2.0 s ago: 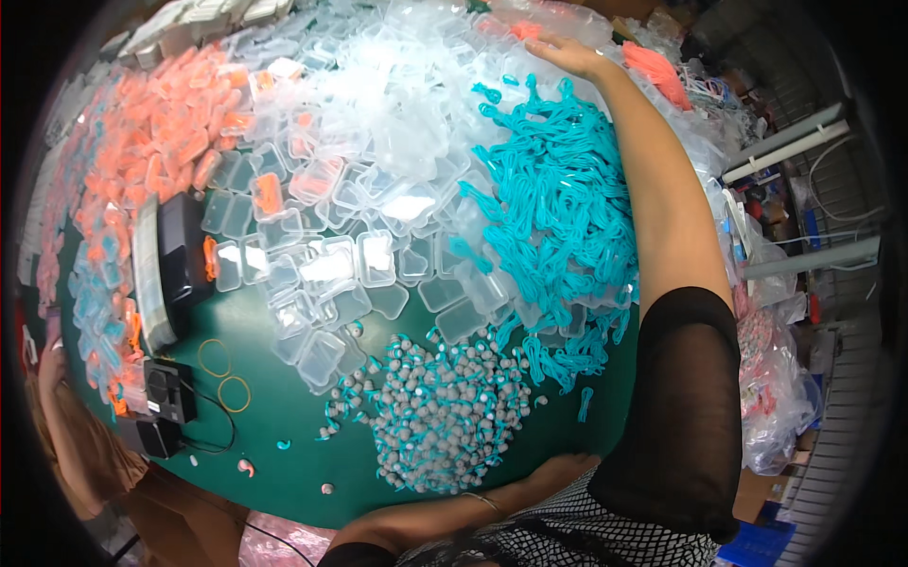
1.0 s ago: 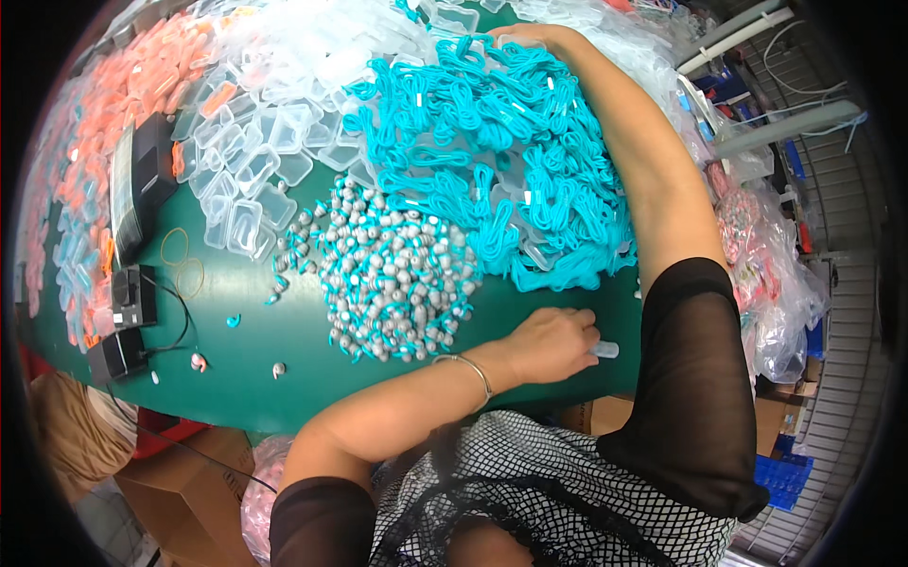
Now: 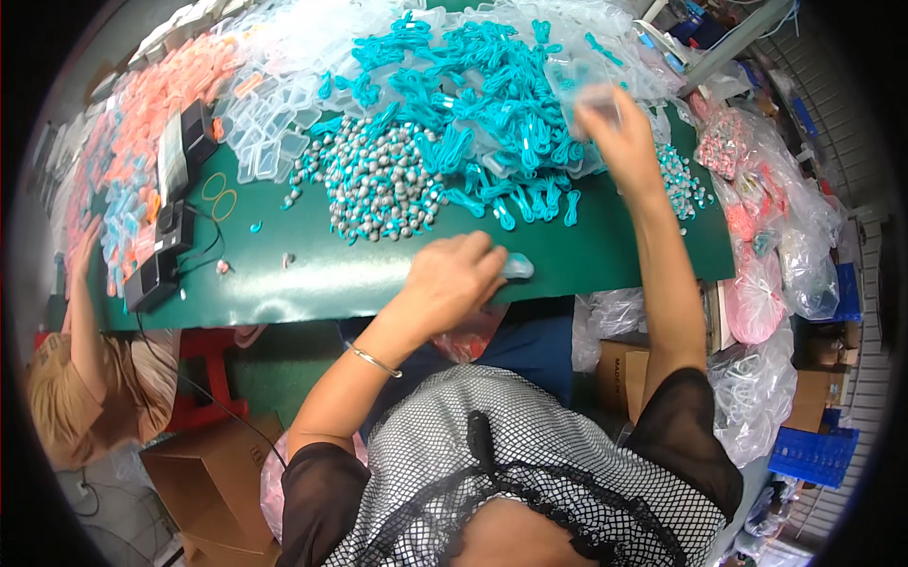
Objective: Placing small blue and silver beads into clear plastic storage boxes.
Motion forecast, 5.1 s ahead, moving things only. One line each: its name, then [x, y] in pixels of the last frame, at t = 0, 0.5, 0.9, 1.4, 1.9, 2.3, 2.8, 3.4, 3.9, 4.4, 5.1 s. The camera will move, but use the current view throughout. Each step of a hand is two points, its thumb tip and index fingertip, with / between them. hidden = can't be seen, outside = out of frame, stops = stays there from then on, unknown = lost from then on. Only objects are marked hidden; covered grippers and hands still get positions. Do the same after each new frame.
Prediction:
clear plastic box: [514, 266] [402, 271] [395, 272] [385, 273] stops
clear plastic box: [579, 94] [534, 250] [534, 257] [530, 257] [530, 257] [530, 257] [530, 257] [528, 255] [525, 257] [527, 255] [530, 275]
coiled teal cord: [572, 208] [572, 208] [572, 208] [572, 208] [572, 208] [572, 208] [572, 208] [568, 206] [526, 264] [531, 267] hidden
blue and silver bead: hidden hidden hidden hidden hidden [580, 220] [574, 235] [533, 272] hidden hidden hidden
left hand: [495, 283]/[500, 257] [393, 287]/[387, 259] [425, 228]/[429, 221] [466, 250]/[461, 251] [478, 258]/[477, 249] [513, 275]/[509, 265] [519, 286]/[517, 259] stops
right hand: [571, 106]/[573, 92] [531, 253]/[549, 220] [534, 249]/[547, 234] [622, 201]/[625, 195] [614, 193]/[613, 191] [585, 222]/[586, 220] [579, 240]/[577, 235] [566, 215]/[570, 203] [548, 269]/[547, 258] [543, 238]/[544, 222] [531, 282]/[537, 260]

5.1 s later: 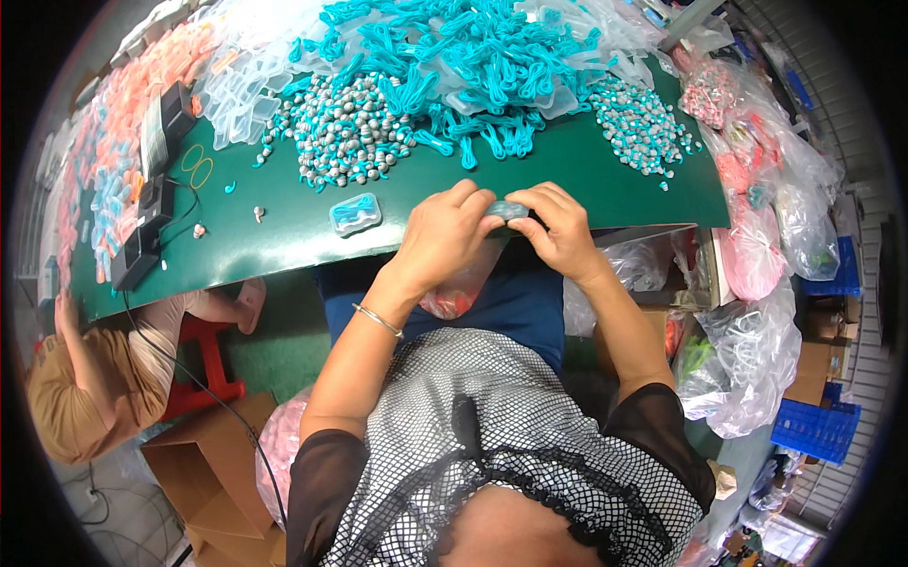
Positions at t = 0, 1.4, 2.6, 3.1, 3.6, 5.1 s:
clear plastic box: [506, 211] [503, 214] [483, 210] [474, 225] [294, 207] [298, 212]
clear plastic box: hidden hidden hidden [551, 101] [551, 110] [565, 188]
left hand: [494, 221]/[492, 198] [500, 236]/[472, 207] [463, 223]/[446, 184] [468, 235]/[458, 218] [294, 223]/[277, 208] [374, 169]/[385, 147]
right hand: [510, 222]/[515, 199] [512, 231]/[515, 191] [487, 227]/[487, 186] [476, 238]/[477, 214] [545, 110]/[549, 98] [614, 188]/[618, 181]

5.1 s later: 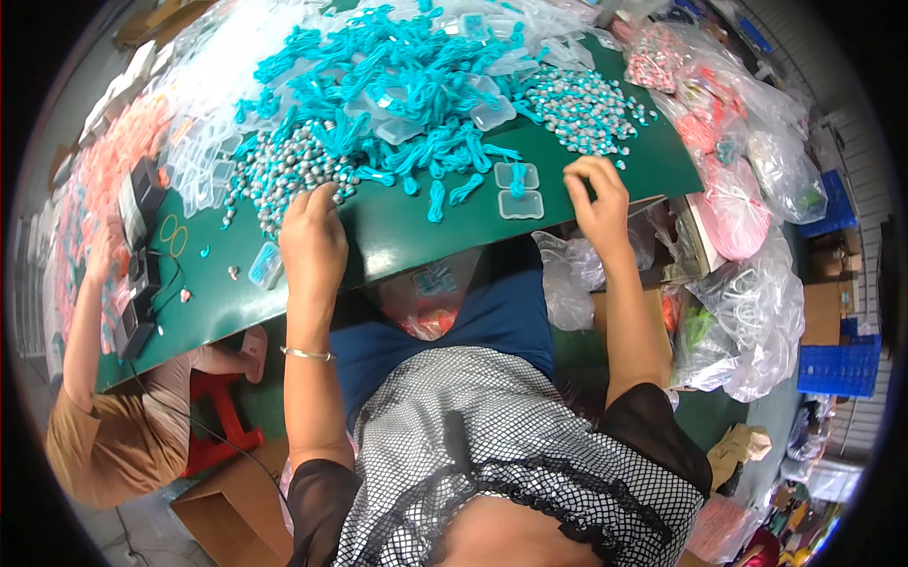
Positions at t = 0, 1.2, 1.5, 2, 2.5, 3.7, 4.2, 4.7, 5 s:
clear plastic box: [518, 190] [518, 190] [518, 190] [518, 190] [518, 190] [519, 189] [523, 191] [524, 200] [462, 209]
coiled teal cord: [518, 179] [518, 179] [518, 179] [518, 179] [518, 179] [518, 202] [524, 202] hidden hidden
blue and silver bead: hidden hidden [574, 148] [562, 172] [524, 204] hidden hidden hidden hidden
left hand: [328, 212]/[333, 189] [413, 223]/[417, 212] [419, 224]/[419, 214] [421, 231]/[423, 217] [514, 212]/[506, 200] [514, 221]/[500, 186] [517, 219]/[505, 174] [516, 215]/[504, 200] [461, 227]/[441, 206]
right hand: [567, 178]/[569, 171] [573, 154]/[577, 145] [576, 148]/[580, 144] [564, 176]/[566, 165] [526, 206]/[527, 198] [539, 203]/[532, 192] [535, 182]/[535, 167] [527, 213]/[521, 192] [525, 84]/[521, 65]

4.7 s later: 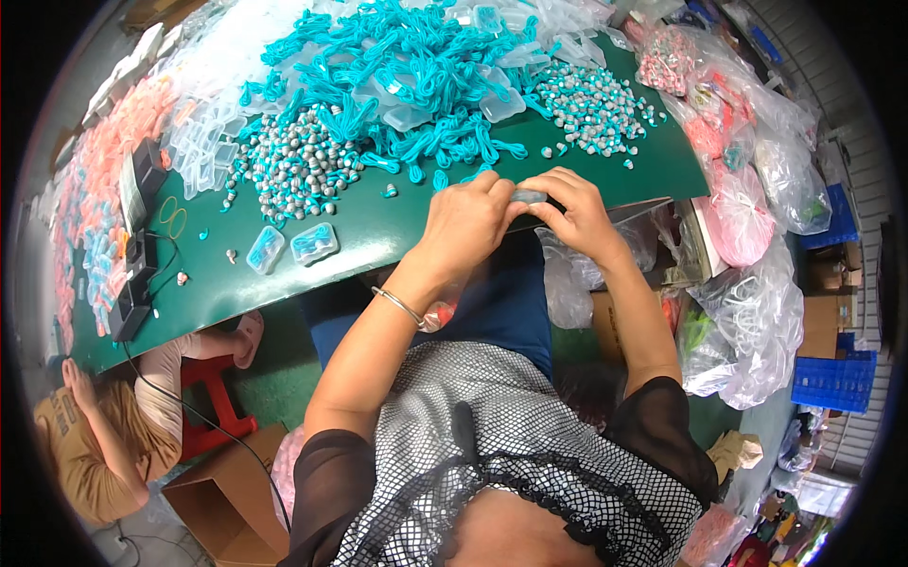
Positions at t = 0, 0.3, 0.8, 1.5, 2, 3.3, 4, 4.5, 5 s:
clear plastic box: [528, 196] [465, 201] [292, 242] stops
clear plastic box: hidden hidden [553, 52] [527, 186] [520, 189] [520, 189] [520, 193] stops
coiled teal cord: hidden hidden hidden hidden hidden hidden [530, 136] [517, 205] [523, 205]
blue and silver bead: hidden hidden hidden hidden [567, 141] [524, 202] [531, 209] hidden hidden
left hand: [520, 210]/[507, 194] [464, 219]/[444, 197] [297, 261]/[278, 242] [428, 208]/[424, 189] [405, 196]/[404, 191] [518, 210]/[508, 207] [517, 228]/[506, 197] [515, 229]/[508, 189] [520, 228]/[509, 184]
right hand: [530, 208]/[525, 187] [534, 79]/[531, 60] [580, 50]/[576, 40] [545, 176]/[546, 173] [573, 147]/[574, 139] [531, 209]/[527, 199] [541, 140]/[543, 135] [536, 204]/[530, 195] [538, 182]/[537, 163]

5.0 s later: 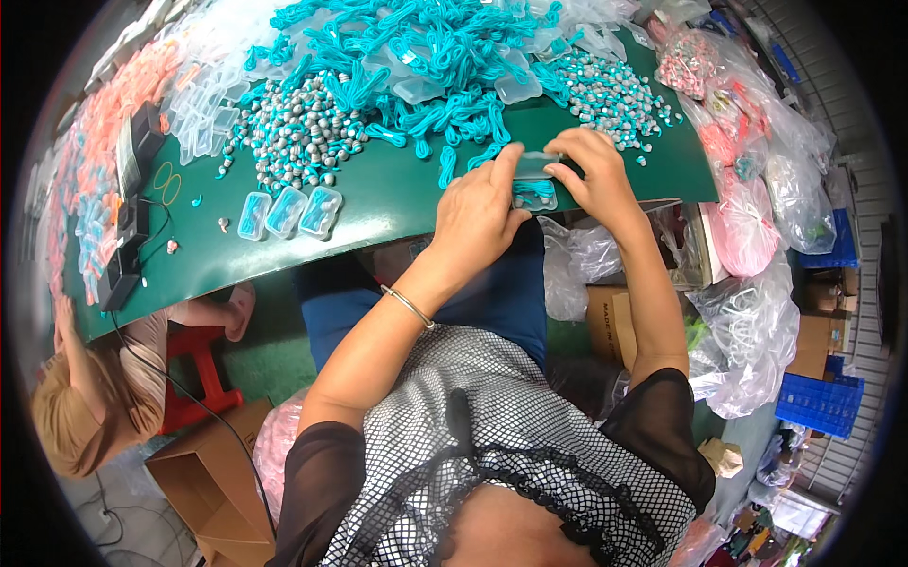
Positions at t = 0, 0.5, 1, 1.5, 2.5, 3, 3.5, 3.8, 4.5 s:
clear plastic box: [533, 181] [538, 201] [374, 198] [364, 206] stops
clear plastic box: [516, 82] [516, 82] [515, 79] [550, 113] [515, 176] [517, 173] [522, 170] [513, 170] [513, 170]
left hand: [527, 213]/[520, 166] [526, 210]/[518, 194] [376, 217]/[363, 194] [513, 178]/[488, 130] [515, 178]/[504, 150] [513, 196]/[500, 147] [346, 155]/[346, 154] [337, 147]/[338, 144] [346, 152]/[355, 144]
right hand: [550, 168]/[550, 149] [535, 215]/[535, 192] [519, 99]/[525, 65] [551, 148]/[561, 112] [561, 123]/[560, 98] [535, 208]/[540, 195] [549, 199]/[556, 192] [571, 176]/[572, 169] [550, 156]/[552, 147]

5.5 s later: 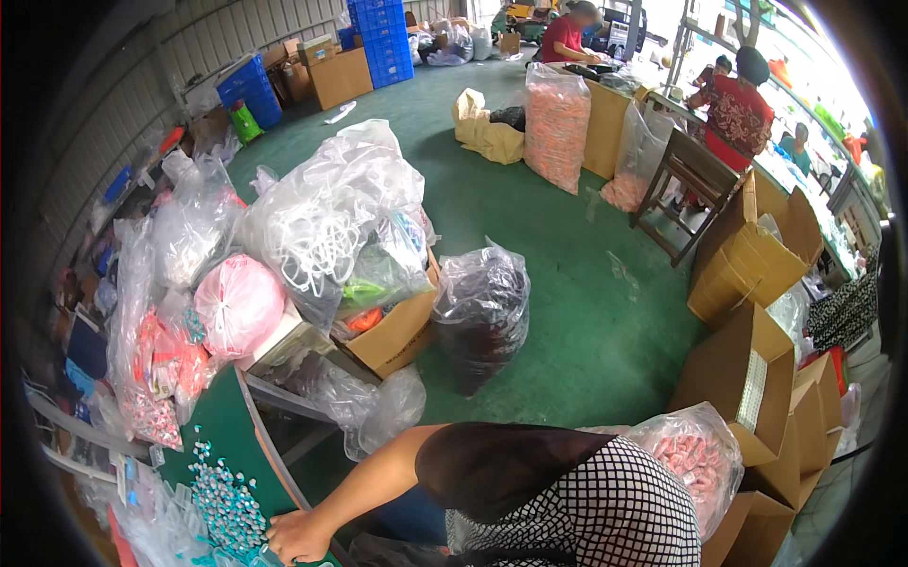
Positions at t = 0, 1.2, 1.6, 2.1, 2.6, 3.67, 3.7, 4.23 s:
coiled teal cord: hidden hidden hidden hidden hidden outside outside [330, 562]
left hand: outside outside outside outside outside [351, 554]/[330, 566] [351, 555]/[329, 566] [351, 560]/outside
right hand: [300, 563]/[297, 566] outside [321, 566]/[315, 564] outside/[317, 564] outside outside outside [325, 550]/[316, 556]

